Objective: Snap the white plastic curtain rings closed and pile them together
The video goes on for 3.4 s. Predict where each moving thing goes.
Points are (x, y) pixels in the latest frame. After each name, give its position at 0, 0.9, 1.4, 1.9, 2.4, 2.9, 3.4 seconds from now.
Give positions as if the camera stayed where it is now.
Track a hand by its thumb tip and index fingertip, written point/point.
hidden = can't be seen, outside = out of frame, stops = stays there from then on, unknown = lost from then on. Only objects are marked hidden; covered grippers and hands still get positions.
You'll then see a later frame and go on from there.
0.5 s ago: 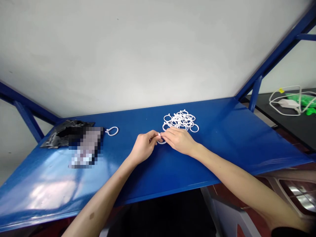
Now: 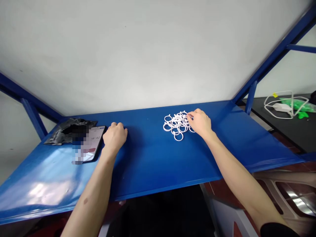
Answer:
white plastic curtain ring: (134, 130) (162, 131) (163, 134) (163, 137) (186, 117) hidden hidden
left hand: (126, 128)/(124, 129) (163, 138)/(164, 139) (161, 132)/(160, 132) (160, 134)/(162, 136) (158, 135)/(159, 132) (158, 138)/(159, 134) (155, 136)/(159, 133)
right hand: (188, 115)/(188, 116) (164, 131)/(162, 135) (164, 132)/(164, 131) (165, 136)/(164, 138) (183, 114)/(182, 115) (182, 115)/(181, 115) (158, 150)/(159, 148)

